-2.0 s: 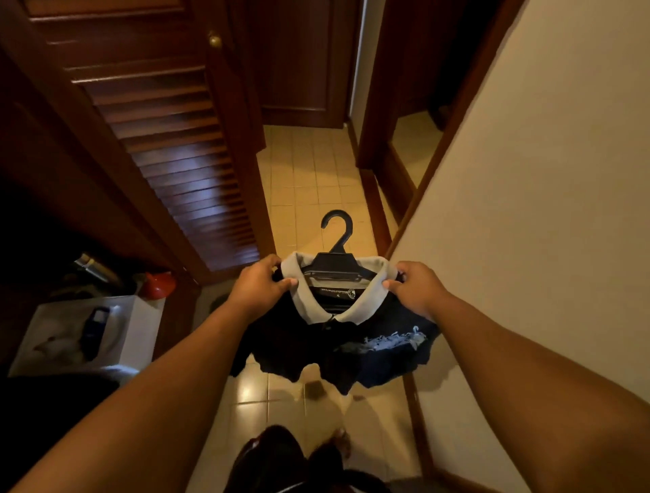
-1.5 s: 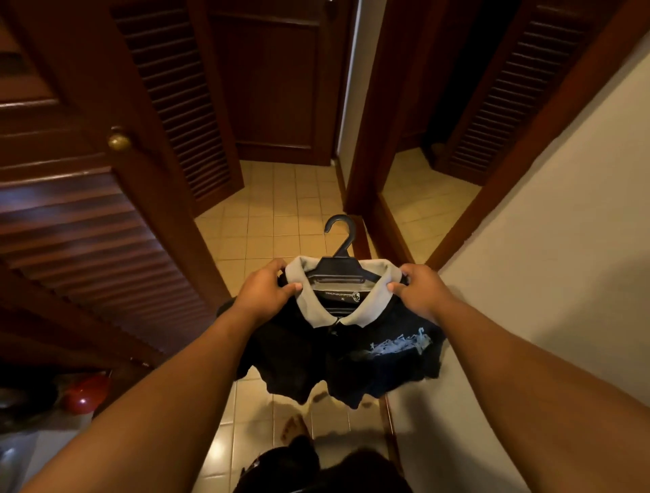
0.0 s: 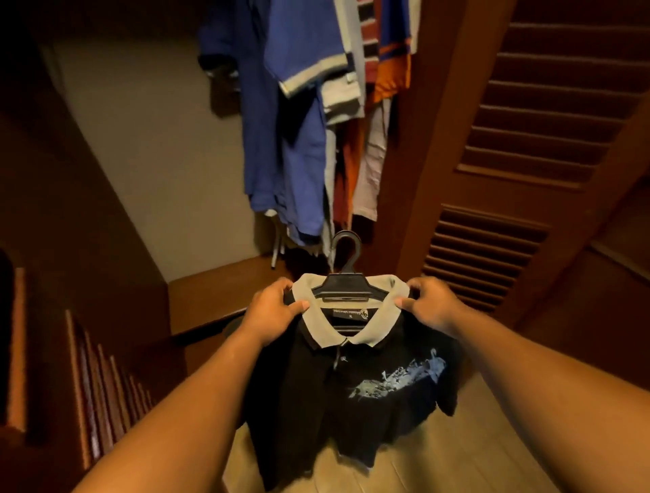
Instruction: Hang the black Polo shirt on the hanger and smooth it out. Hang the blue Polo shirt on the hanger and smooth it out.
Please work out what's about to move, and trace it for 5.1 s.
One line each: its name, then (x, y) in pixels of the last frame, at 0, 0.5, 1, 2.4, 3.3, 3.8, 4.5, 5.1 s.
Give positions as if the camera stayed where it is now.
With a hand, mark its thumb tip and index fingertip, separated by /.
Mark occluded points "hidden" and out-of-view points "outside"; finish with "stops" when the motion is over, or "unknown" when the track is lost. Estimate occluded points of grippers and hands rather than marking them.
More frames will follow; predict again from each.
black polo shirt with hanger: (345, 366) (342, 218) (335, 69) outside outside outside (295, 51) hidden
left hand: (308, 303)/(300, 294) (280, 142)/(263, 130) outside outside outside outside (258, 198)/(250, 197) outside
right hand: (394, 299)/(395, 299) (374, 143)/(379, 143) outside outside outside outside (289, 188)/(301, 196) (291, 480)/(285, 471)

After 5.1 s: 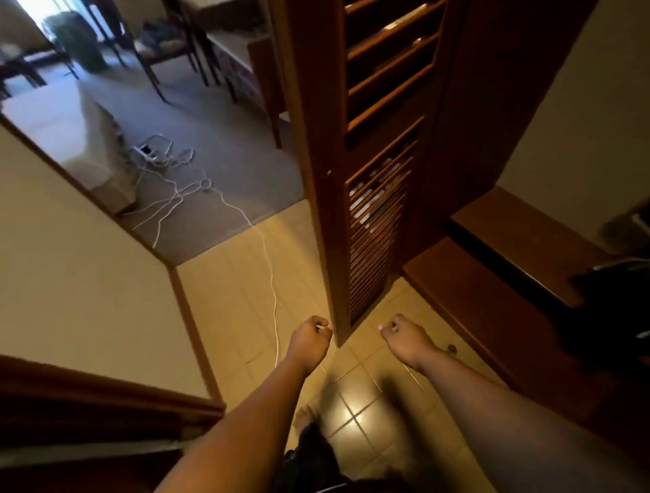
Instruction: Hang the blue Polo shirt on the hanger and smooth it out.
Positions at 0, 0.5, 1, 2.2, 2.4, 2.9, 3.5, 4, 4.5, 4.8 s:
left hand: (328, 324)/(329, 323) (242, 264)/(245, 265) (216, 191)/(217, 194) (205, 59)/(205, 64) (209, 47)/(209, 51) (213, 17)/(213, 20) (221, 3)/(222, 7) (235, 12)/(238, 15) (239, 24)/(243, 24) (237, 20)/(241, 20)
right hand: (382, 324)/(386, 322) (261, 255)/(270, 260) (239, 186)/(251, 190) (219, 58)/(226, 66) (222, 45)/(228, 52) (222, 16)/(228, 22) (233, 8)/(238, 13) (251, 19)/(255, 23) (253, 29)/(257, 30) (253, 25)/(256, 26)

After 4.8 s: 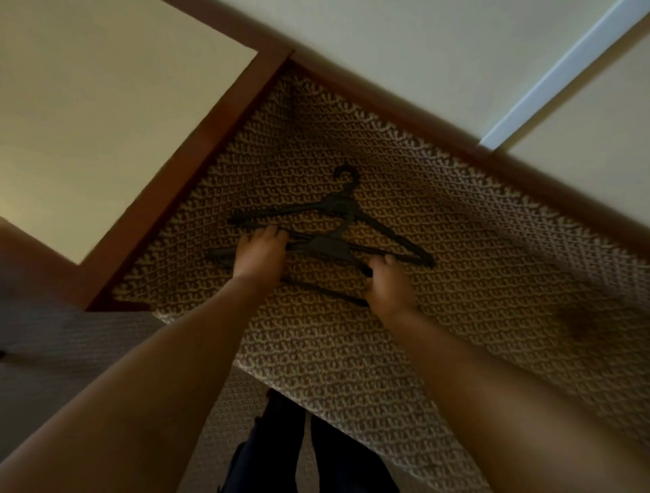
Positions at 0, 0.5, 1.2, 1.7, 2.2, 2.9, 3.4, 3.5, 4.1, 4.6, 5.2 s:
black plastic hanger: (328, 248) (233, 160) outside (64, 20) (113, 9) outside outside stops
left hand: (275, 253)/(282, 236) (155, 164)/(157, 150) outside outside outside outside outside outside outside outside outside
right hand: (374, 276)/(370, 262) (305, 188)/(304, 183) (56, 87)/(61, 84) (117, 58)/(126, 53) (158, 43)/(167, 37) (157, 25)/(171, 23) outside outside outside outside outside

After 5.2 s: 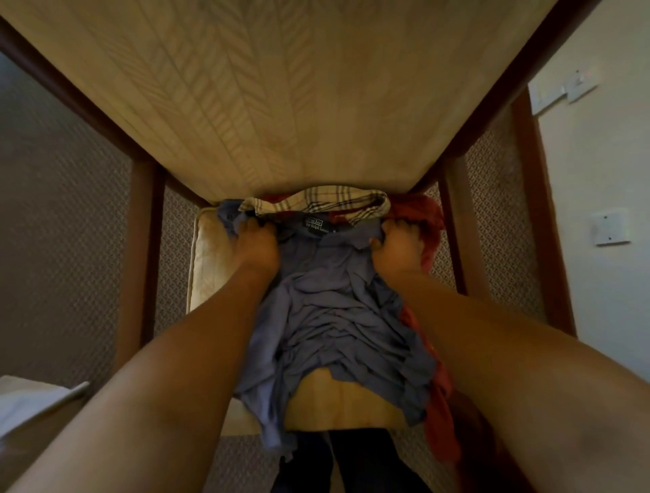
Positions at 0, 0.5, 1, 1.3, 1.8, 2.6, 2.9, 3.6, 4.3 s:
blue polo shirt: (327, 300) (329, 362) outside outside hidden hidden outside outside outside
left hand: (270, 236)/(264, 225) (256, 322)/(254, 329) (312, 476)/(307, 452) outside unknown
right hand: (375, 237)/(386, 229) (419, 326)/(418, 298) outside unknown

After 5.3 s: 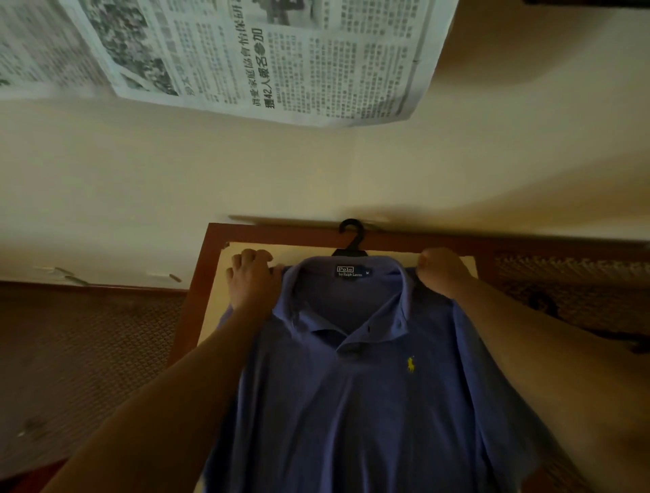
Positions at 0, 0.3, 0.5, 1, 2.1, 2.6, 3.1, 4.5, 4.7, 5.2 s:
black plastic hanger: (350, 253) (346, 253) (348, 252) (360, 232) (343, 260) (351, 261) (350, 263) (328, 262) stops
blue polo shirt: (355, 391) (349, 387) (351, 390) (350, 393) (353, 391) (347, 387) (358, 395) (345, 393) (346, 388) (341, 397)
left hand: (277, 263)/(267, 258) (301, 289)/(283, 277) (293, 290)/(285, 279) (284, 267)/(287, 270) (296, 246)/(299, 245) (330, 285)/(332, 266) (374, 310)/(382, 286) (328, 304)/(332, 286) (331, 276)/(330, 270) (331, 321)/(336, 313)
right hand: (425, 265)/(430, 275) (361, 246)/(371, 262) (355, 244)/(364, 258) (377, 234)/(375, 228) (369, 253)/(372, 257) (411, 275)/(412, 280) (406, 311)/(410, 320) (373, 265)/(371, 270) (369, 266)/(369, 266) (340, 316)/(356, 310)

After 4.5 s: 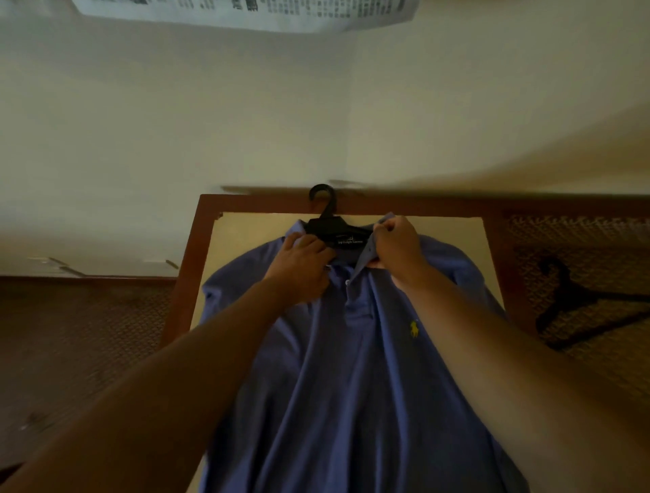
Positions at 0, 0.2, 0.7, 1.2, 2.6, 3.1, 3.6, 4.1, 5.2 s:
left hand: (329, 268)/(333, 251) (331, 240)/(330, 235) (333, 287)/(339, 279) (342, 276)/(339, 273) (341, 278)/(348, 282) (339, 279)/(348, 285) (339, 279)/(347, 282) (336, 285)/(346, 287) (336, 279)/(343, 279)
right hand: (375, 227)/(374, 232) (372, 229)/(371, 228) (342, 282)/(359, 275) (360, 280)/(360, 285) (358, 276)/(354, 282) (353, 278)/(349, 281) (361, 281)/(355, 295) (354, 283)/(350, 284) (353, 282)/(350, 286)

